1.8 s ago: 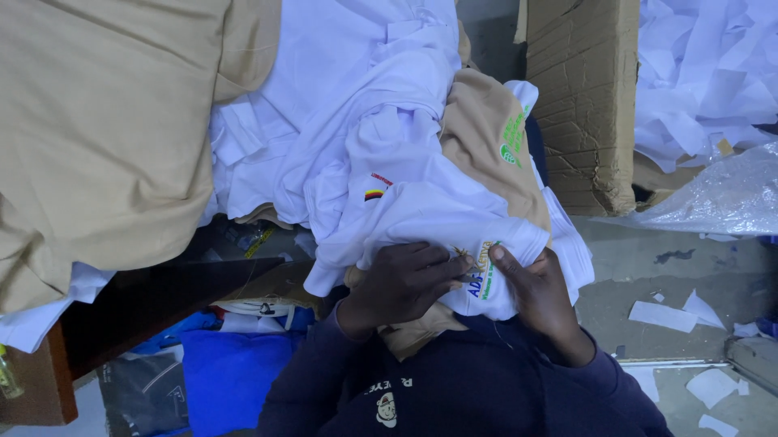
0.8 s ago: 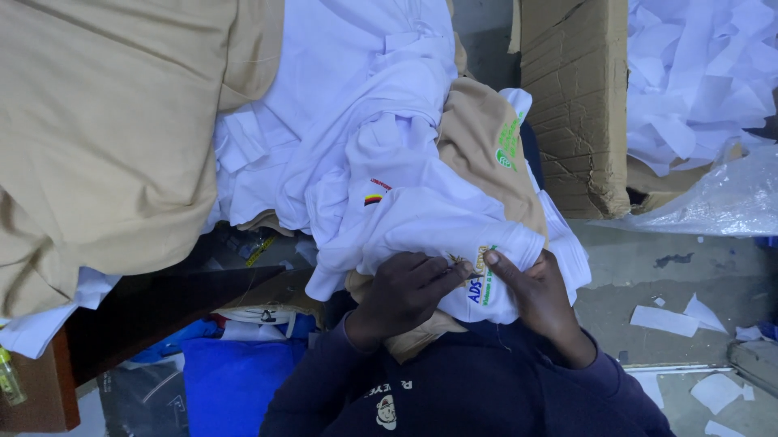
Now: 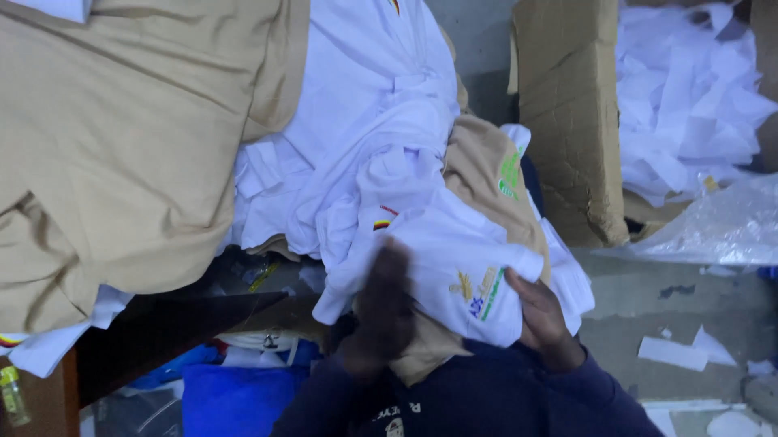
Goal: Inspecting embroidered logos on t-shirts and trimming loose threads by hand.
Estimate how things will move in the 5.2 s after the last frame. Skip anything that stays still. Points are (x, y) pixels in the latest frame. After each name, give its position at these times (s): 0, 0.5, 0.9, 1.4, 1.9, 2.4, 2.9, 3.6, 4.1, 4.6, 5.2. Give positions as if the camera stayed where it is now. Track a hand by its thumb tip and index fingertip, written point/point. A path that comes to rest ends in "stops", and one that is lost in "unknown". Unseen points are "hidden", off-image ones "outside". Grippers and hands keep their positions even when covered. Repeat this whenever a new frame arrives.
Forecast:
white embroidered polo shirt: (411, 212) (412, 213) (413, 211) (411, 210) (417, 212) (420, 211) (418, 234) (408, 228) (458, 213) (455, 222) (456, 221)
small thread snips: (427, 284) (424, 281) (422, 279) (450, 292) (454, 287) (479, 298) (390, 251) (473, 335) (467, 326) (459, 316) (460, 325)
left hand: (399, 294)/(403, 260) (430, 277)/(450, 249) (416, 272)/(421, 241) (452, 295)/(452, 267) (452, 293)/(463, 267) (477, 307)/(477, 283) (415, 264)/(388, 227) (464, 341)/(485, 309) (426, 342)/(460, 320) (461, 328)/(457, 296) (458, 331)/(460, 305)
right hand: (508, 272)/(486, 256) (504, 267)/(479, 253) (513, 263)/(486, 245) (513, 267)/(491, 245) (514, 261)/(483, 249) (516, 266)/(492, 243) (465, 391)/(459, 375) (425, 230)/(452, 242) (503, 298)/(492, 276) (480, 320)/(479, 287) (493, 316)/(501, 277)

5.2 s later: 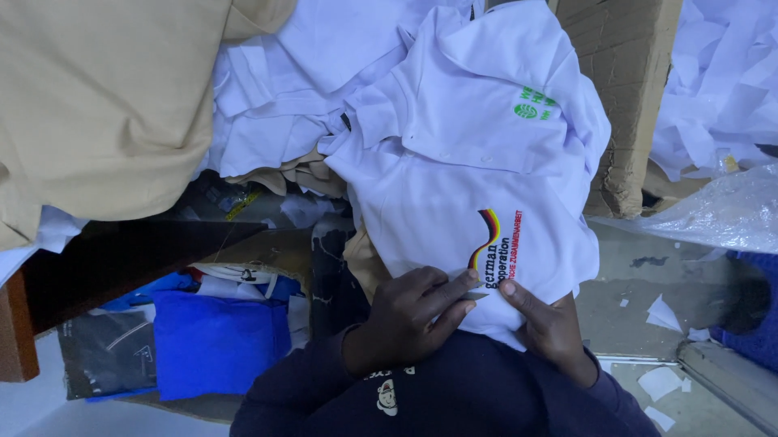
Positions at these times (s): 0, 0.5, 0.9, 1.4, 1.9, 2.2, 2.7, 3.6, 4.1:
right hand: (503, 283)/(513, 241) (504, 285)/(508, 246) (505, 284)/(505, 248) (500, 286)/(506, 244) (500, 286)/(510, 239) (500, 288)/(510, 239) (502, 287)/(504, 246) (517, 280)/(523, 236) (513, 286)/(533, 238)

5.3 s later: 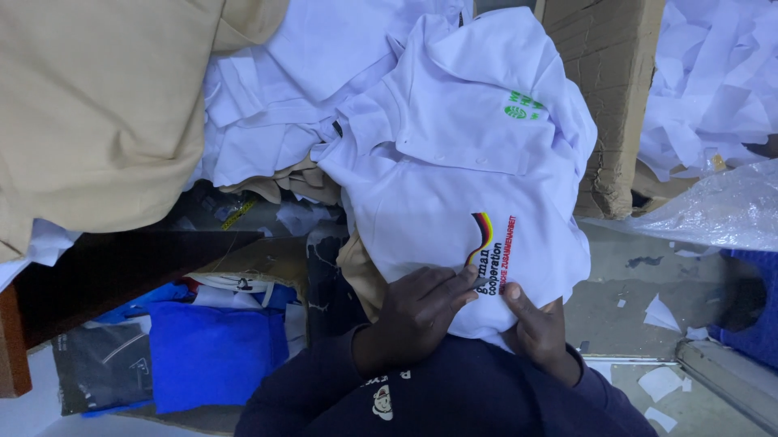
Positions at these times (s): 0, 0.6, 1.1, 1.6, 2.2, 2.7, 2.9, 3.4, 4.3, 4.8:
small thread snips: (475, 284) (483, 282) (490, 277) (488, 273) (477, 258) (476, 257) (478, 256) (480, 254) (476, 268) (480, 270)
left hand: (477, 295)/(475, 271) (487, 288)/(485, 259) (490, 288)/(495, 261) (487, 284)/(496, 267) (477, 268)/(486, 240) (471, 263)/(482, 250) (472, 261)/(480, 249) (475, 261)/(489, 243) (482, 280)/(485, 254) (485, 276)/(488, 258)
right hand: (509, 285)/(518, 240) (513, 280)/(514, 251) (517, 263)/(510, 227) (513, 266)/(507, 238) (513, 273)/(510, 230) (513, 276)/(507, 230) (512, 277)/(505, 236) (506, 278)/(510, 228) stops

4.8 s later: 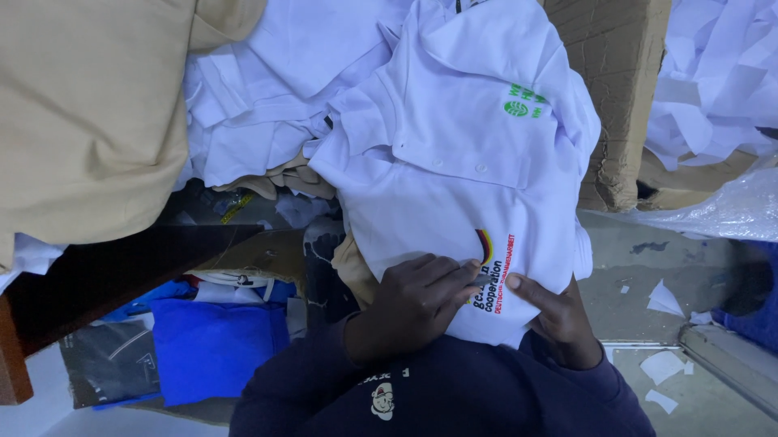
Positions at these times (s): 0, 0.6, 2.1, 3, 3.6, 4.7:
small thread snips: (477, 279) (476, 275) (464, 277) (466, 276) (473, 269) (462, 295)
left hand: (481, 286)/(485, 266) (477, 285)/(485, 265) (470, 285)/(477, 253) (465, 284)/(476, 256) (466, 274)/(478, 258) (463, 294)/(472, 274)
right hand: (506, 286)/(508, 239) (506, 284)/(508, 238) (497, 279)/(501, 238) (493, 280)/(496, 251) (495, 280)/(501, 244) (498, 281)/(493, 240)

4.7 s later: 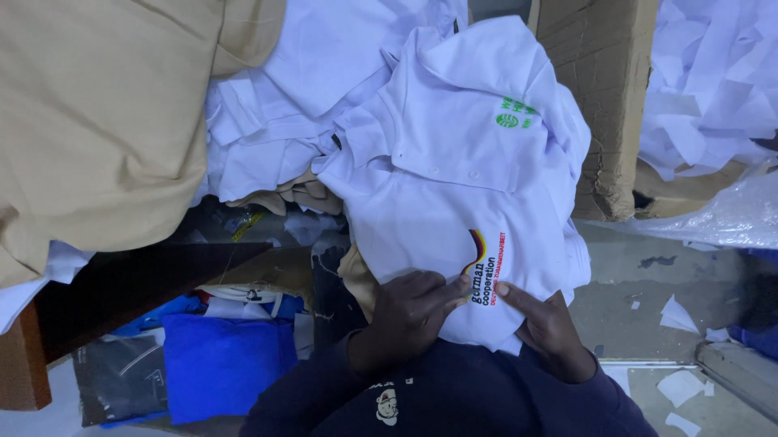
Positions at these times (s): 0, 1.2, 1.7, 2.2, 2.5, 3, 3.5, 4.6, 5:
white embroidered polo shirt: (462, 191) (456, 205) (474, 160) stops
white embroidered polo shirt: hidden outside outside outside outside (204, 116) hidden (377, 260) (379, 229)
small thread snips: (461, 297) hidden outside (306, 326) (433, 382) hidden hidden (361, 421) (389, 358)
left hand: (462, 297)/(470, 276) (395, 225)/(412, 207) outside (283, 288)/(281, 219) (443, 346)/(455, 322) (186, 309)/(176, 255) (427, 256)/(432, 219) (389, 341)/(382, 312) (363, 173)/(363, 161)

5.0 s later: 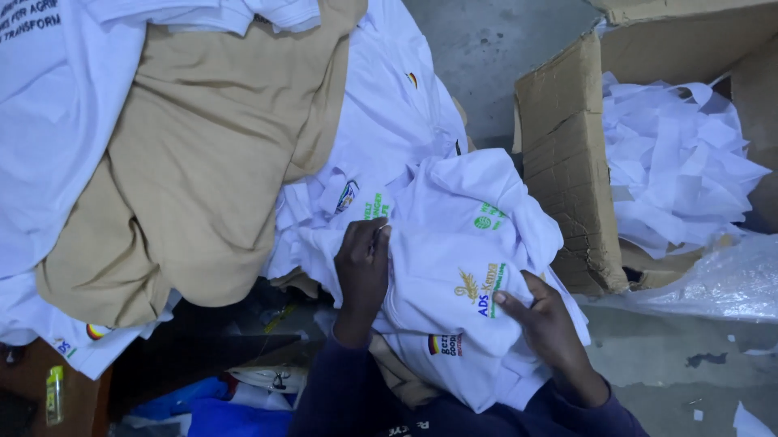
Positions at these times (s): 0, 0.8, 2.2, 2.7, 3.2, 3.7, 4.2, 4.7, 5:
white embroidered polo shirt: (395, 261) (382, 259) stops
small thread snips: (403, 362) (438, 307) (449, 294) (460, 295) (458, 300) (452, 298) stops
left hand: (385, 229)/(385, 222) (455, 333)/(451, 287) (448, 303)/(443, 277) (452, 309)/(457, 287) (454, 310)/(453, 284) (451, 308)/(448, 284) (448, 308)/(446, 286) (445, 304)/(440, 286) (444, 303)/(445, 286)
right hand: (495, 296)/(491, 281) (479, 285)/(470, 271) (484, 287)/(475, 276) (483, 287)/(474, 280) (484, 288)/(475, 282) (482, 291)/(474, 278) (495, 299)/(492, 289) (487, 321)/(492, 302) (483, 328)/(493, 307)

